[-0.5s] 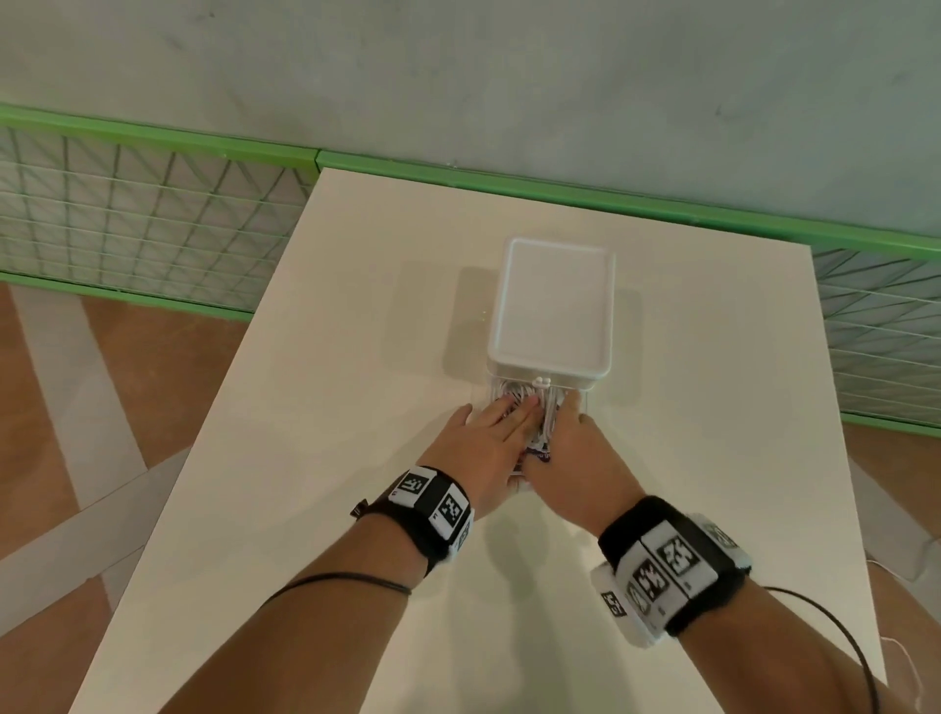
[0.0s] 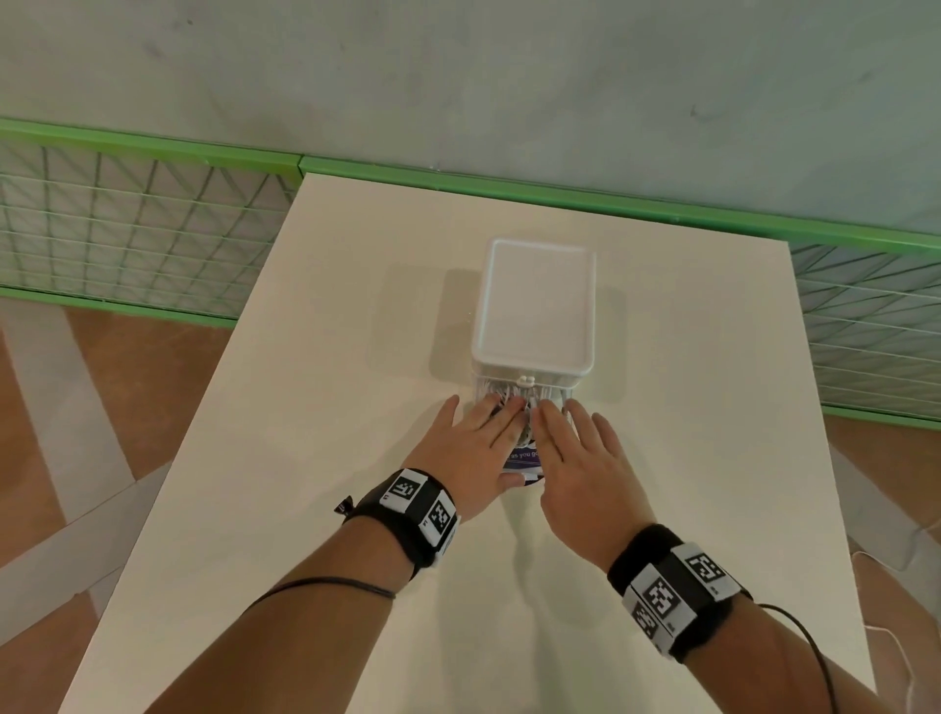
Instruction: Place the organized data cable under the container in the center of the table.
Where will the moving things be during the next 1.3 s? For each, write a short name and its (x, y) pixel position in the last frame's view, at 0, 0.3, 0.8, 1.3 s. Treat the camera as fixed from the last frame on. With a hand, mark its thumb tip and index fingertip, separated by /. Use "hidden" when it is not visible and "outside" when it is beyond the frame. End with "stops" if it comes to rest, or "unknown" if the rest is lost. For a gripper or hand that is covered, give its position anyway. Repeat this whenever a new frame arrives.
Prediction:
clear plastic drawer: (525, 428) (522, 429) (524, 401) (522, 398)
left hand: (525, 473)/(520, 409) (514, 480)/(504, 439) (521, 419)/(489, 405) (505, 429)/(497, 416)
right hand: (555, 477)/(548, 418) (541, 475)/(544, 416) (555, 436)/(556, 423) (564, 469)/(555, 426)

